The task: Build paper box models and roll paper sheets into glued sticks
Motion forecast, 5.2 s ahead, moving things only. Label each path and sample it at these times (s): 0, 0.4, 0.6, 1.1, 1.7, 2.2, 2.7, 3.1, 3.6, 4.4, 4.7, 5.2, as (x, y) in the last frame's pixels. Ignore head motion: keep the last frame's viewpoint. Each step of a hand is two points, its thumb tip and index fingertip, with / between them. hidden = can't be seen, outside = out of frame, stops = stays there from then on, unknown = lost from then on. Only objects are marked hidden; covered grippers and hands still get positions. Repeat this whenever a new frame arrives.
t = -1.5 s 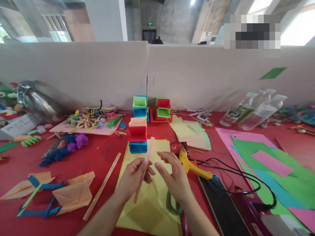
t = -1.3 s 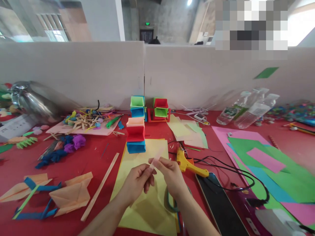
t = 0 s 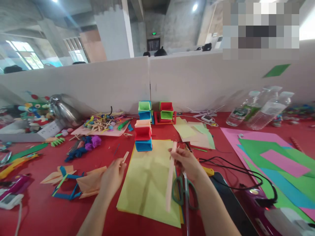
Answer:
peach folded paper strip: (171, 177) (177, 200) (177, 200) (177, 200) (177, 200) (177, 200) (177, 200) (177, 200) (177, 200) (152, 204) (139, 197) (121, 175)
peach folded paper strip: (124, 160) (122, 181) (143, 186) (166, 175) (155, 178) (153, 174) (155, 173) (154, 175) (145, 171) (129, 184) (138, 186) (122, 169)
left hand: (125, 165)/(126, 163) (129, 165)/(128, 169) (147, 167)/(147, 171) (166, 181)/(166, 191) (153, 195)/(154, 205) (153, 192)/(156, 199) (153, 194)/(156, 209) (150, 197)/(154, 215) (143, 188)/(146, 195) (132, 190)/(128, 178) (144, 194)/(139, 176) (123, 179)/(121, 167)
right hand: (173, 153)/(172, 152) (164, 156)/(163, 153) (152, 166)/(150, 169) (168, 153)/(163, 158) (150, 170)/(150, 176) (149, 179)/(148, 182) (151, 177)/(151, 180) (150, 175)/(151, 179) (147, 185)/(147, 180) (150, 181)/(145, 167) (141, 176)/(141, 166) (144, 175)/(142, 167)

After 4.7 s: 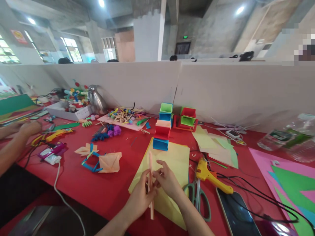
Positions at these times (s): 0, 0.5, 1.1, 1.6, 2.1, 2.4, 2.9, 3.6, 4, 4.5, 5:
peach folded paper strip: (152, 188) (137, 165) (133, 170) stops
peach folded paper strip: (150, 180) (137, 160) (135, 163) stops
small yellow paper sheet: (207, 142) (207, 142) (207, 142) (207, 142) (207, 142) (204, 138) (212, 137) (175, 178) (171, 182) (166, 184) (172, 177)
left hand: (156, 188)/(152, 171) (137, 169)/(137, 158) (177, 160)/(180, 155) (178, 168)/(177, 161) (176, 169)/(179, 166) (177, 171)/(179, 168) (176, 171)/(178, 169) (174, 164)/(177, 165) (169, 176)/(167, 158) (156, 200)/(165, 180) (167, 185)/(174, 177)
right hand: (154, 171)/(155, 162) (157, 171)/(156, 164) (173, 168)/(168, 163) (209, 151)/(211, 150) unknown

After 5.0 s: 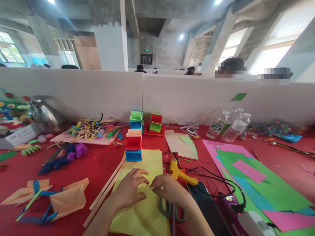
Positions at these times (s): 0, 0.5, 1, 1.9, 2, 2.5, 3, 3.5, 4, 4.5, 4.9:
small yellow paper sheet: (148, 187) (154, 189) (139, 181) (137, 187) (136, 186) (139, 185) (138, 186) stops
left hand: (144, 196)/(150, 186) (149, 212)/(158, 183) (133, 207)/(133, 189) (128, 204)/(127, 210) (127, 203)/(126, 210) (130, 201)/(134, 203) (130, 207)/(128, 212) (124, 202)/(123, 209) (123, 201)/(125, 204) (127, 204)/(128, 207) (125, 198)/(126, 201)
right hand: (156, 189)/(151, 191) (175, 188)/(160, 189) (164, 187)/(154, 180) (150, 192)/(149, 195) (149, 191)/(150, 195) (149, 192)/(152, 192) (152, 203)/(151, 199) (152, 196)/(153, 196) (154, 188)/(156, 191) (151, 191)/(150, 191) (146, 198)/(145, 198)

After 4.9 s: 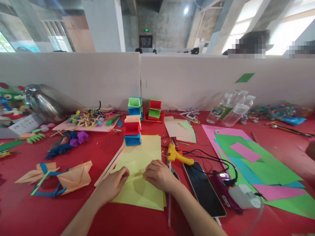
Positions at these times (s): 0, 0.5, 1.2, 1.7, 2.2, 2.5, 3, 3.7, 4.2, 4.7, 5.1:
left hand: (126, 177)/(127, 179) (127, 177)/(130, 181) (127, 183)/(126, 183) (125, 178)/(126, 179) (125, 179)/(126, 182) (126, 180)/(122, 185) (121, 178)/(124, 182) (123, 176)/(123, 178) (126, 181)/(126, 178) (127, 184)/(126, 181) (126, 180)/(125, 184)
right hand: (145, 177)/(144, 177) (147, 171)/(145, 172) (150, 173)/(147, 173) (150, 170)/(147, 172) (151, 176)/(152, 176) (152, 177)/(154, 175) (152, 169)/(154, 171) (150, 174)/(147, 176) (146, 174)/(147, 175) stops

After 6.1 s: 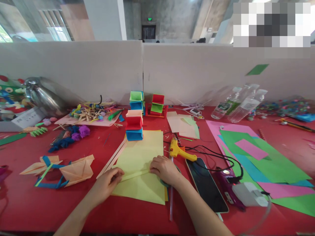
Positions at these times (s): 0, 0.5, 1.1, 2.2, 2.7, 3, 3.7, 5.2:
left hand: (121, 176)/(124, 176) (126, 179)/(126, 181) (125, 176)/(124, 181) (132, 177)/(134, 178) (131, 174)/(131, 179) (130, 174)/(131, 179) (124, 175)/(125, 179) (126, 177)/(125, 179)
right hand: (149, 170)/(152, 171) (149, 170)/(152, 170) (151, 165)/(152, 168) (144, 173)/(145, 173) (146, 170)/(147, 172) (152, 170)/(153, 171) (156, 164)/(155, 166) (148, 168)/(149, 169)

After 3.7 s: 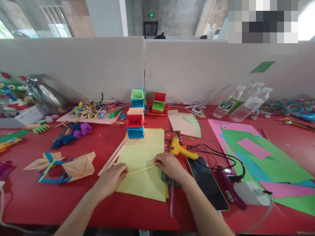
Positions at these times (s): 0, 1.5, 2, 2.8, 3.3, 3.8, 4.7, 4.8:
left hand: (125, 173)/(126, 176) (127, 174)/(126, 176) (126, 173)/(128, 174) (127, 174)/(130, 173) (125, 170)/(128, 171) (125, 172)/(127, 175) (130, 171)/(132, 174) (128, 171)/(131, 172)
right hand: (156, 162)/(156, 164) (149, 166)/(150, 167) (150, 165)/(150, 168) (148, 166)/(149, 168) (149, 163)/(149, 164) (149, 164)/(150, 166) stops

